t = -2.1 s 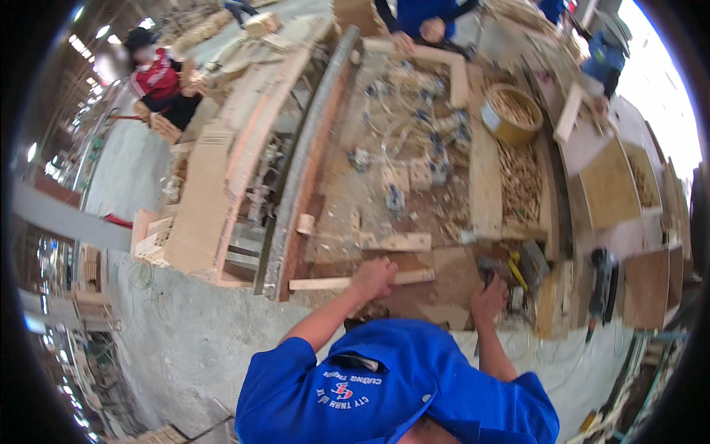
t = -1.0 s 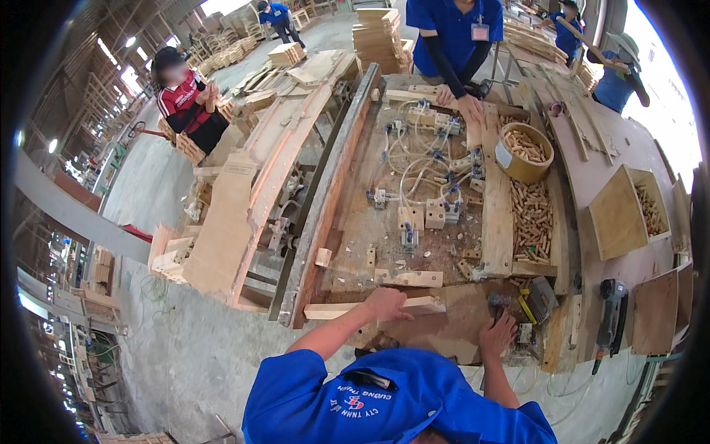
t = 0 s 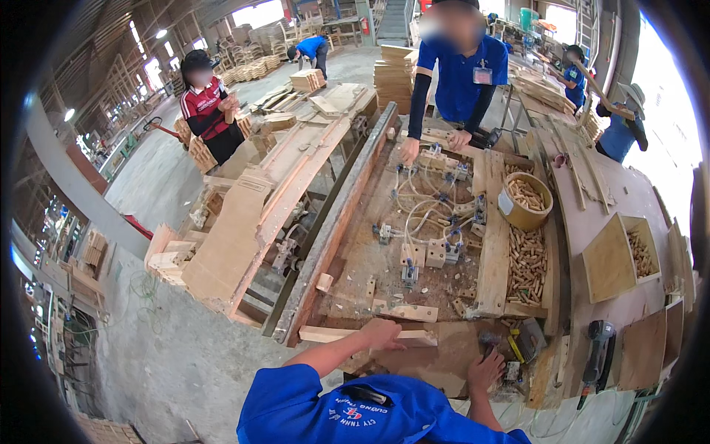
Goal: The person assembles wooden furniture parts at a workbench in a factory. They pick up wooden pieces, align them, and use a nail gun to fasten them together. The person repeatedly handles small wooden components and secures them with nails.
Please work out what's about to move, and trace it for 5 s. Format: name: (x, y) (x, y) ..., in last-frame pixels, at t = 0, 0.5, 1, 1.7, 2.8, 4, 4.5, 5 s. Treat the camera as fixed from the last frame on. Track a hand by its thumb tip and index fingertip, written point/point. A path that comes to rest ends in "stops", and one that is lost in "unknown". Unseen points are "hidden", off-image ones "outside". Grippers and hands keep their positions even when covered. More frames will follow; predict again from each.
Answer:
long mitered wooden rail: (368, 336) (369, 342) (368, 342) (368, 342) (506, 330) (420, 326) (463, 362) (477, 351)
short mitered wooden piece: hidden hidden hidden hidden (239, 200) (327, 270) (381, 316) (419, 302)
left hand: (408, 351)/(389, 337) (405, 352)/(396, 337) (403, 351)/(398, 337) (406, 351)/(398, 337) (293, 230)/(283, 217) (336, 296)/(335, 240) (366, 336)/(381, 272) (395, 318)/(422, 256)
right hand: (480, 358)/(496, 348) (481, 357)/(496, 348) (482, 357)/(498, 347) (482, 357)/(499, 346) (508, 323)/(509, 315) (388, 321)/(408, 298) (429, 367)/(448, 341) (447, 350)/(464, 324)

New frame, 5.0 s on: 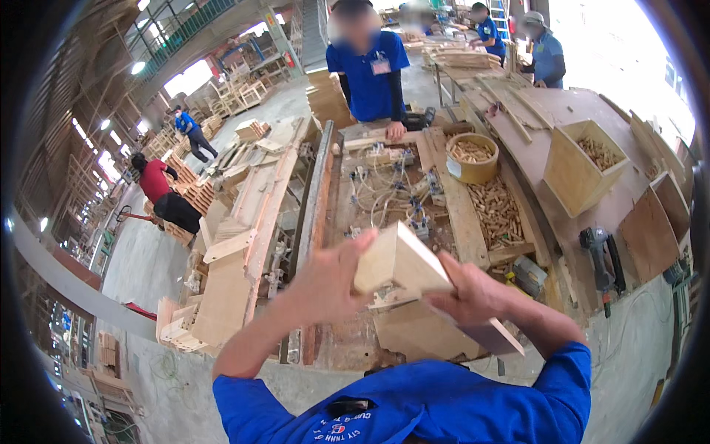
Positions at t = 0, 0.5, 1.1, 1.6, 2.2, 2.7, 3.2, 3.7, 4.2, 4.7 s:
long mitered wooden rail: (460, 294) (400, 269) (396, 287) (394, 288) (388, 291) (391, 288) (397, 284) stops
short mitered wooden piece: (376, 261) (451, 196) (446, 236) stops
left hand: (367, 286)/(367, 225) (370, 300)/(365, 269) (367, 300)/(368, 279) (363, 298)/(367, 278) (350, 303)/(356, 286) (364, 237)/(358, 232) (361, 270)/(357, 266) (404, 321)/(403, 318) (416, 326)/(413, 322) (416, 331)/(415, 327)
right hand: (424, 297)/(433, 272) (435, 247)/(430, 245) (414, 285)/(411, 291) (413, 288)/(411, 270) (422, 300)/(420, 271) (428, 298)/(426, 269) (430, 302)/(433, 277) (547, 311)/(559, 302) (548, 289)/(558, 279) (594, 256)/(608, 241)

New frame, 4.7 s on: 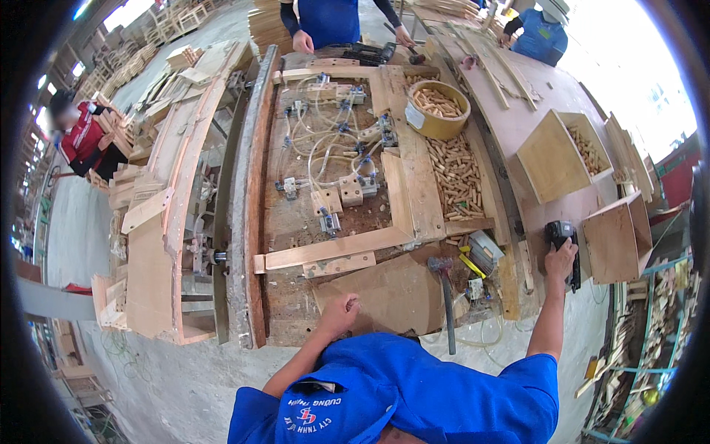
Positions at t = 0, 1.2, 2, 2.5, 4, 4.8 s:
gray pneumatic nail gun: (562, 250) (440, 250) (428, 244) (430, 245) (562, 257) (562, 257)
left hand: (360, 304)/(358, 297) (425, 267)/(428, 260) (420, 257)/(424, 255) (419, 256)/(424, 246) (294, 192)/(290, 197) (289, 180)/(286, 189)
right hand: (554, 246)/(571, 236) (453, 232)/(436, 240) (430, 225)/(421, 237) (429, 225)/(420, 237) (487, 306)/(495, 295) (478, 316)/(488, 308)

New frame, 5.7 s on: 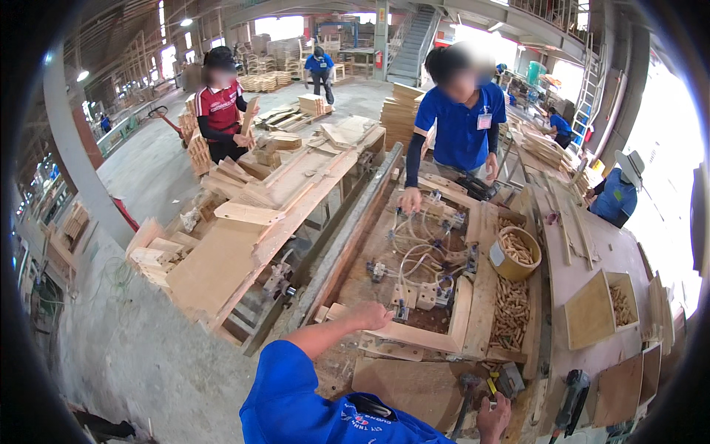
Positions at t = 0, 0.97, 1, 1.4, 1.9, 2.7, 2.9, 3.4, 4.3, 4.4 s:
long mitered wooden rail: (394, 331) (551, 261) (550, 260) (583, 265) (564, 267) stops
short mitered wooden piece: (460, 312) (578, 216) (577, 218) (606, 253) (591, 244) stops
short mitered wooden piece: (246, 213) (246, 213) (246, 213) (246, 213) (246, 213) (307, 248) (371, 347) (408, 381) (387, 380) (387, 381)
left hand: (396, 314)/(381, 321) (409, 323)/(408, 331) (395, 324)/(395, 332) (333, 326)/(331, 331) (253, 237)/(252, 227) (296, 269)/(301, 241) (363, 357)/(379, 332) (402, 388)/(411, 377) (394, 388)/(401, 378) (390, 389)/(396, 376)
right hand: (484, 403)/(498, 395) (512, 325)/(520, 319) (518, 318)/(525, 316) (557, 273)/(556, 280) (534, 306)/(542, 300) (502, 353)/(508, 347) (502, 333)/(505, 326) (480, 350)/(480, 349) (495, 337)/(496, 335) (494, 337)/(495, 335)

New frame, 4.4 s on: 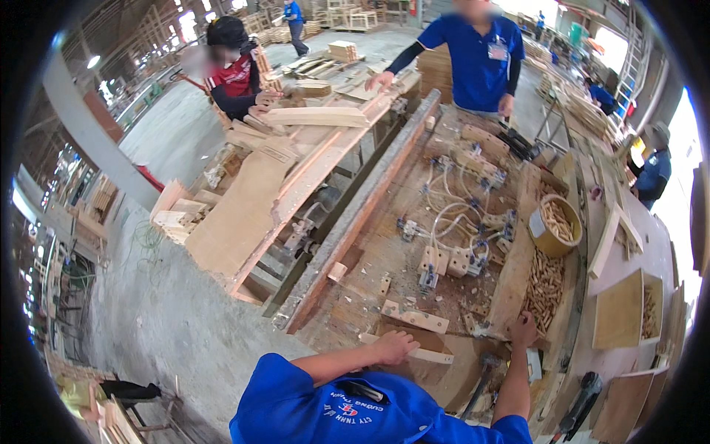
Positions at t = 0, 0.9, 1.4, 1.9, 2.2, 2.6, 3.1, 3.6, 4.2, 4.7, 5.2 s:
long mitered wooden rail: (315, 117) (324, 116) (333, 130) (407, 353) (408, 362) (404, 356) (406, 356) (405, 352) (400, 352) (411, 355) (411, 358)
small wooden dowel: hidden hidden hidden (525, 317) (477, 377) (453, 373) (455, 367) stops
small wooden dowel: hidden hidden hidden hidden hidden hidden hidden hidden hidden (463, 367) (448, 369)
left hand: (409, 359)/(417, 345) (328, 125)/(332, 109) (328, 143)/(333, 126) (393, 365)/(397, 348) (405, 368)/(416, 358) (402, 362)/(421, 341) (401, 364)/(419, 345) (400, 365)/(417, 347) (396, 371)/(413, 353) (400, 364)/(417, 346) (401, 362)/(419, 344)
right hand: (522, 314)/(524, 311) (529, 318)/(530, 323) (524, 320)/(531, 319) (524, 322)/(525, 321) (478, 379)/(478, 378) (451, 378)/(454, 375) (450, 370)/(452, 371) (492, 332)/(492, 335) (557, 222)/(558, 221) (466, 369)/(467, 368) (446, 370)/(447, 370)

